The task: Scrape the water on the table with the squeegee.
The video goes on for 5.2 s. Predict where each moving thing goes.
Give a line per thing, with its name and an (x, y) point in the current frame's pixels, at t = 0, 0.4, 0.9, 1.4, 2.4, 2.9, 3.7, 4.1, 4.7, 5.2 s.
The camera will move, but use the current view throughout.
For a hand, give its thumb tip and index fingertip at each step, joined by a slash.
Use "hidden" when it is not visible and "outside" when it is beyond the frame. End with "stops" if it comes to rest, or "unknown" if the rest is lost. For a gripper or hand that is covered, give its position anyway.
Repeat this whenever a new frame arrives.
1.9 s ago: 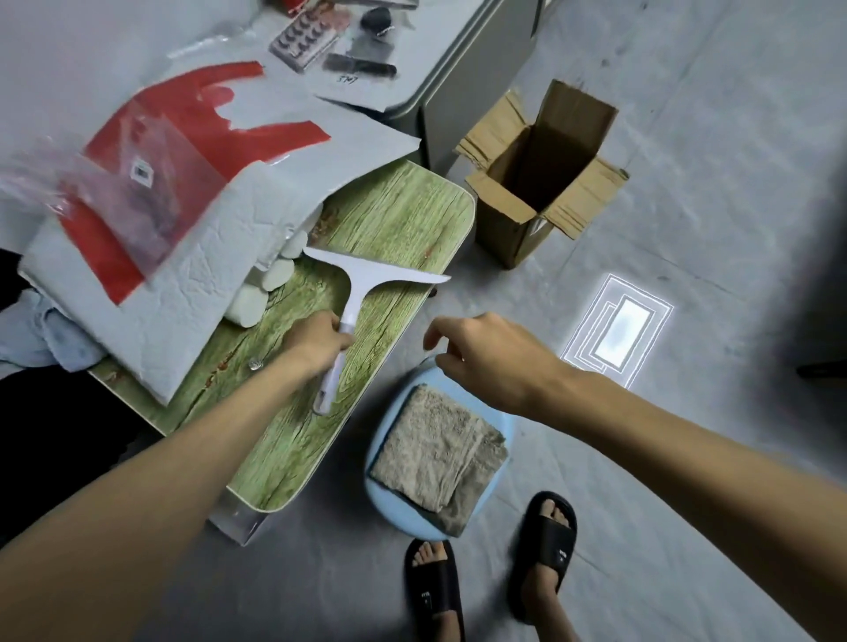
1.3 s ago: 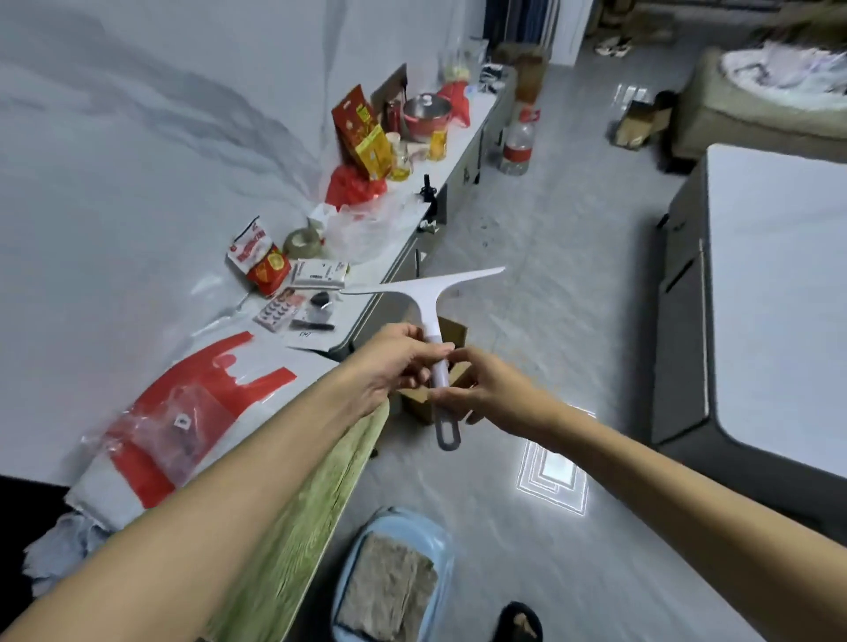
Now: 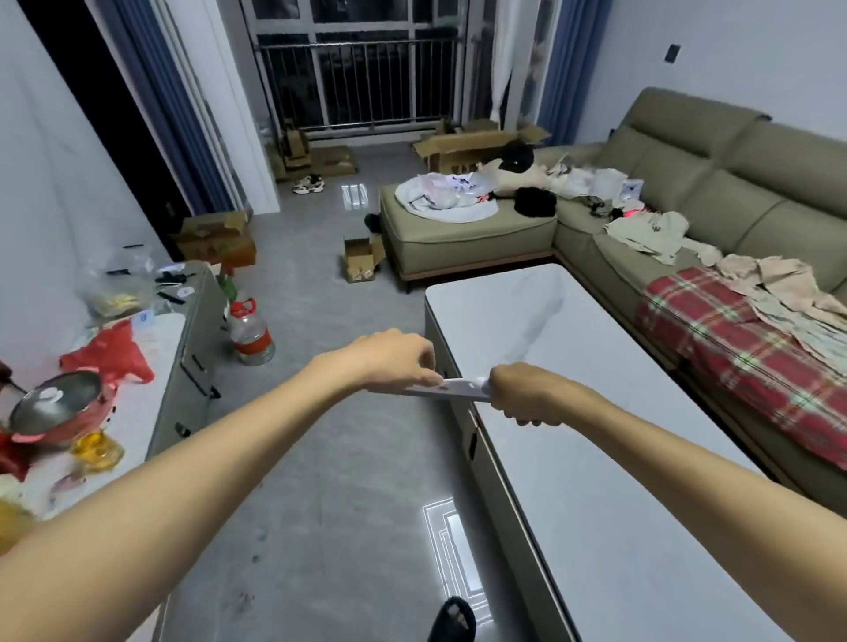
white squeegee: (447, 388) (469, 260) (479, 202) (524, 207) (565, 249) (550, 265) (548, 268) (579, 272) (584, 271) (559, 263)
left hand: (446, 376)/(431, 375) (475, 246)/(460, 255) (476, 189)/(469, 196) (508, 197)/(505, 200) (502, 272)/(504, 271) (503, 272)/(508, 273) (503, 269)/(506, 269) (503, 271)/(506, 271) stops
right hand: (502, 391)/(506, 406) (506, 272)/(503, 279) (504, 212)/(503, 215) (537, 218)/(535, 221) (565, 255)/(563, 255) (548, 272)/(552, 269) (550, 270)/(554, 270) (575, 278)/(576, 281) (579, 276)/(579, 278) (555, 268)/(561, 268)

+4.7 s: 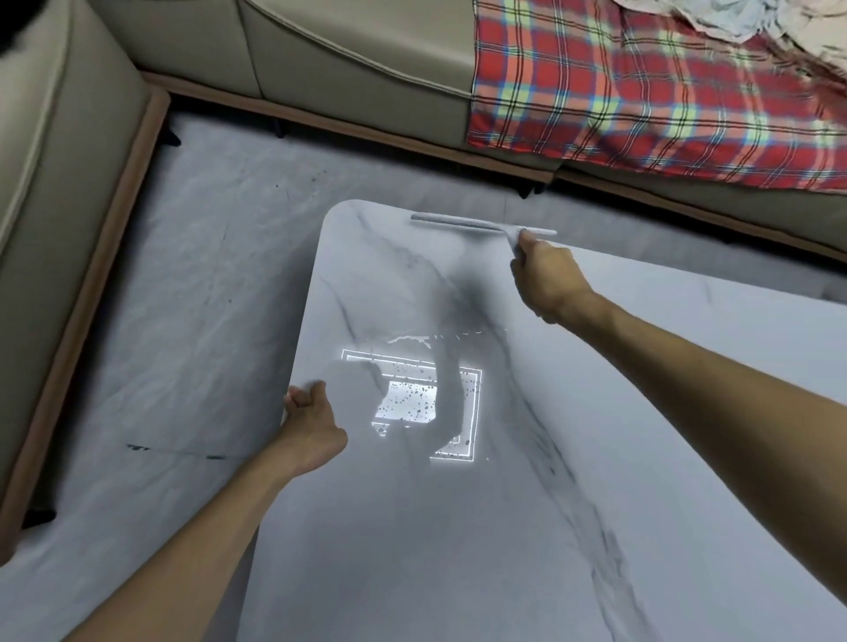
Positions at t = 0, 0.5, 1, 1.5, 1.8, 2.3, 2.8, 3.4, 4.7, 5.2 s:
white squeegee: (507, 232) (460, 287) (385, 319) (323, 373) (402, 396) (304, 459) (467, 459) (409, 504) outside outside
left hand: (335, 422)/(316, 388) (323, 430)/(313, 377) (282, 440)/(282, 435) (250, 438)/(262, 439) (298, 467)/(288, 429) (262, 482)/(245, 444) (293, 511)/(290, 474) (294, 574)/(292, 545) outside outside
right hand: (523, 266)/(519, 266) (492, 330)/(481, 299) (442, 371)/(412, 336) (372, 398)/(345, 362) (473, 421)/(439, 389) (361, 467)/(324, 444) (514, 476)/(477, 446) (487, 506)/(446, 485) outside outside

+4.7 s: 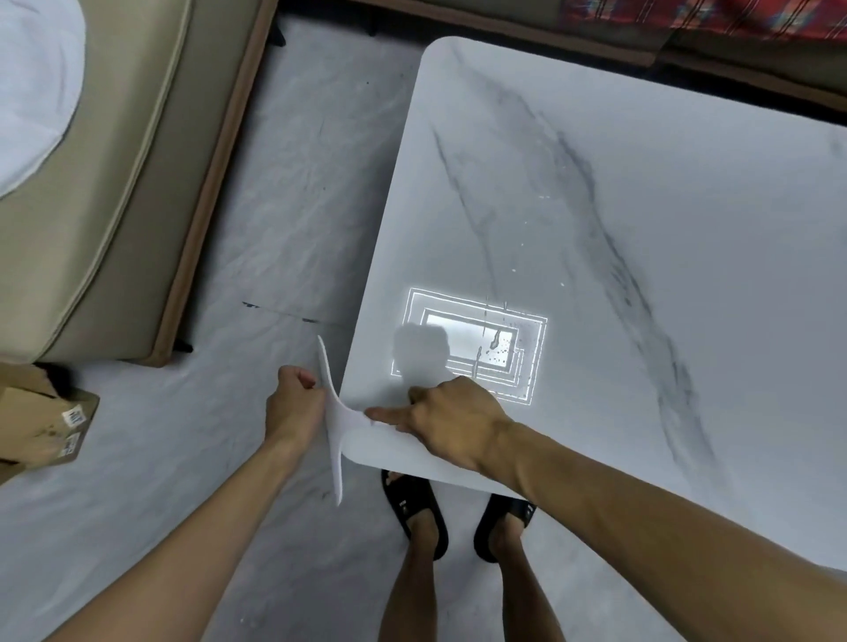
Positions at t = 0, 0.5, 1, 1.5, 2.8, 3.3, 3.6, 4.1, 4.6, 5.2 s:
white squeegee: (347, 418) (507, 391) (478, 423) (578, 421) (456, 387) (604, 338) (441, 310) (650, 247) (455, 224) (619, 173)
left hand: (313, 392)/(312, 377) (354, 405)/(353, 387) (390, 426)/(391, 405) (435, 424)/(436, 409) (384, 395)/(376, 376) (431, 382)/(427, 368) (414, 329)/(407, 319) (476, 319)/(471, 309) (419, 247)/(408, 235) (474, 236)/(470, 220)
right hand: (410, 411)/(362, 402) (582, 405)/(533, 387) (546, 417)/(501, 411) (662, 447)/(609, 424) (521, 384)/(472, 373) (661, 354)/(629, 330) (504, 310)/(462, 296) (723, 258)/(683, 242) (512, 225)/(470, 212) (689, 178)/(656, 160)

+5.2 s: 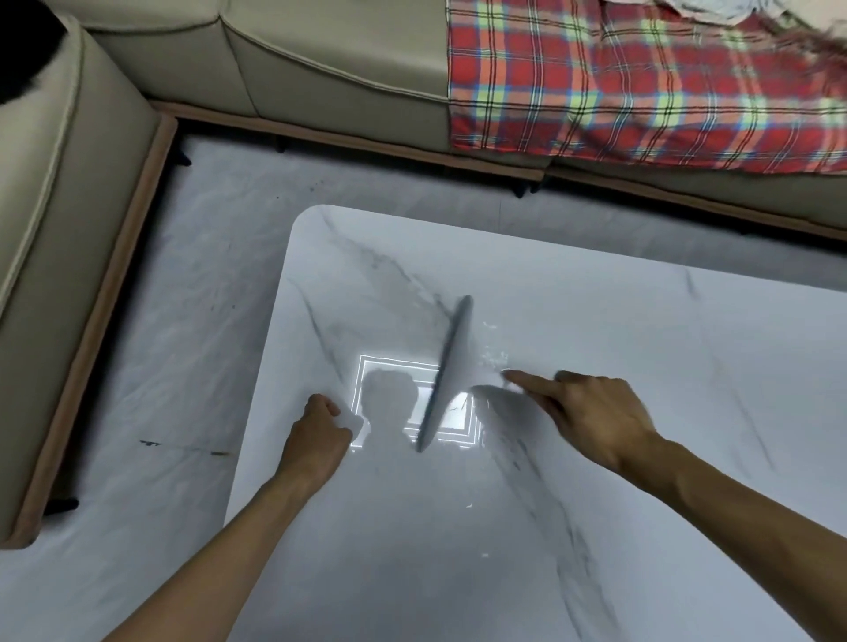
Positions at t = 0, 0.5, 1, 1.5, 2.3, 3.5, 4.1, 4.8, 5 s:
white squeegee: (471, 375) (457, 333) (461, 243) (565, 311) (633, 272) (549, 379) (454, 423) (507, 490) (457, 539)
left hand: (340, 431)/(336, 412) (369, 411)/(367, 396) (408, 391)/(400, 377) (408, 389)/(400, 377) (438, 412)/(422, 390) (399, 498)/(399, 480) (398, 547)/(399, 527) (403, 581)/(402, 570) (395, 610)/(397, 602)
right hand: (534, 384)/(505, 362) (526, 350)/(501, 327) (500, 266)/(483, 247) (617, 333)/(595, 303) (653, 308)/(647, 292) (602, 440)/(583, 402) (504, 454)/(491, 418) (565, 505)/(539, 471) (505, 550)/(473, 516)

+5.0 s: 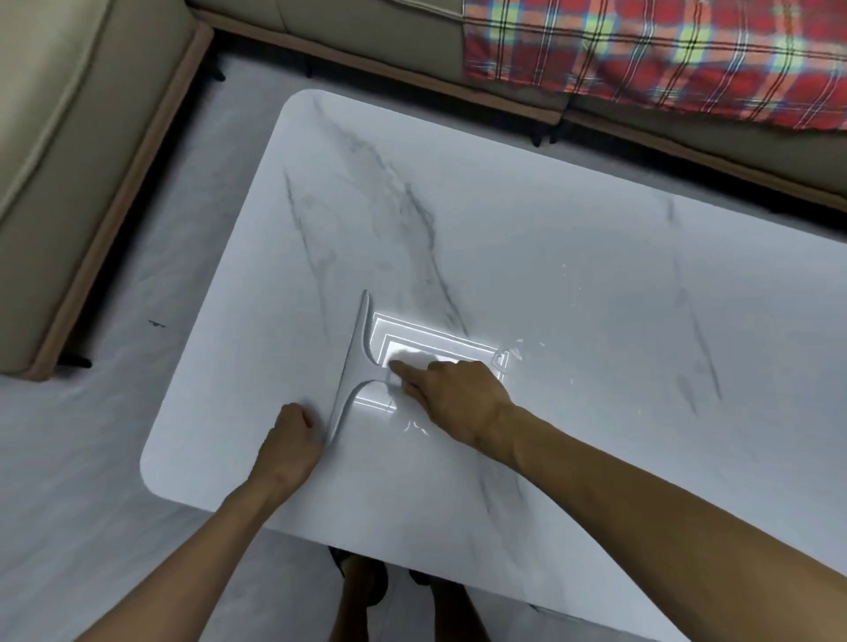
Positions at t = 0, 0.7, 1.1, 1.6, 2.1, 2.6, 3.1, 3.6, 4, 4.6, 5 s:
white squeegee: (367, 371) (325, 412) (321, 347) (472, 387) (399, 463) (436, 505) (186, 518) (312, 423) (452, 459) (473, 488) (467, 537)
left hand: (309, 435)/(312, 428) (254, 423)/(256, 416) (249, 445)/(251, 430) (293, 451)/(296, 445) (301, 484)/(298, 498) (303, 509)/(309, 518) (175, 547)/(164, 528) (239, 514)/(238, 491) (290, 517)/(296, 497) (326, 540)/(335, 512) (338, 531)/(347, 515)
right hand: (408, 386)/(388, 358) (364, 417)/(347, 397) (378, 352)/(361, 338) (527, 415)/(517, 390) (467, 479)/(445, 450) (493, 520)/(473, 487) (241, 492)/(216, 485) (367, 427)/(354, 408) (505, 485)/(494, 453) (531, 510)/(514, 478) (533, 560)/(512, 523)

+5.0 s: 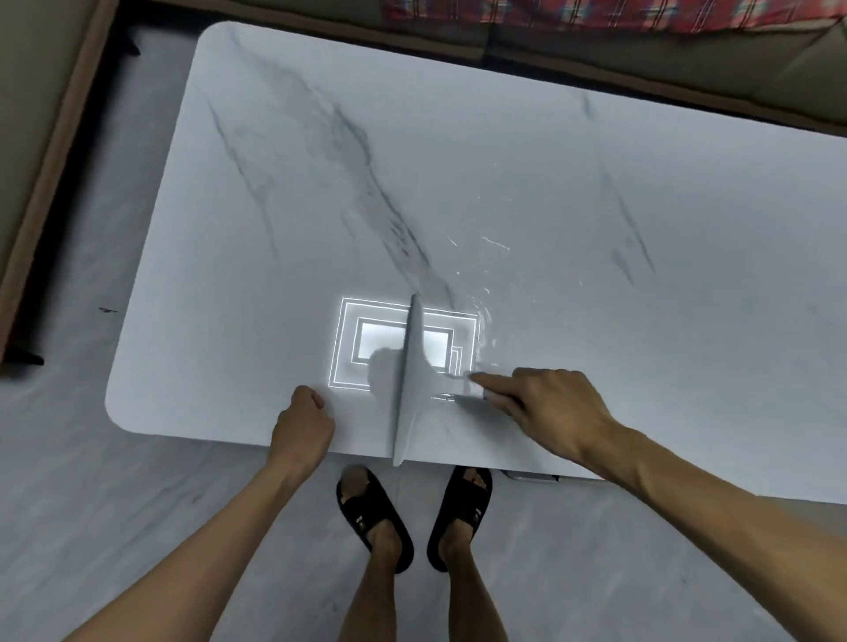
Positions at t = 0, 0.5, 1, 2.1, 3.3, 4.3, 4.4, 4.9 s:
white squeegee: (431, 383) (486, 401) (474, 426) (360, 396) (387, 295) (448, 188) (494, 180) (526, 147)
left hand: (315, 418)/(322, 405) (357, 432)/(361, 414) (364, 414)/(366, 411) (317, 380)/(317, 378) (345, 312)/(338, 310) (387, 233)/(386, 231) (398, 229)/(395, 229) (439, 193)/(442, 191)
right hand: (491, 386)/(470, 365) (551, 396)/(525, 382) (528, 422)/(503, 410) (417, 375)/(386, 371) (447, 285)/(420, 276) (503, 189)/(485, 187) (543, 186)/(525, 183) (568, 144)/(551, 145)

